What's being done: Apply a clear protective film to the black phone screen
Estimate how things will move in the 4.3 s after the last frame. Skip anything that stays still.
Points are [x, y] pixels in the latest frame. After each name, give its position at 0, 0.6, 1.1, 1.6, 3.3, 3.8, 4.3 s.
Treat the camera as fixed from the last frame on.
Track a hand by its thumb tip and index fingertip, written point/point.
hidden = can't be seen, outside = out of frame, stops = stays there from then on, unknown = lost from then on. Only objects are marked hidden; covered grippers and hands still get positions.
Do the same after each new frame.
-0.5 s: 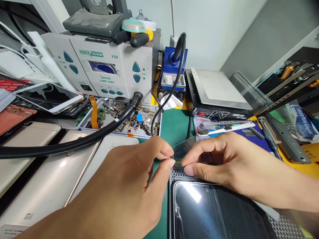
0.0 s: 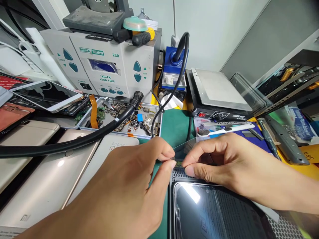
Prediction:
clear protective film: [185, 151] [186, 151] [186, 152] [186, 152] [186, 151] [186, 151] [186, 137]
right hand: [181, 171]/[183, 176] [184, 169]/[185, 177] [184, 168]/[184, 178] [184, 169]/[185, 179] [184, 168]/[186, 178] [184, 167]/[186, 177] [194, 154]/[194, 153]

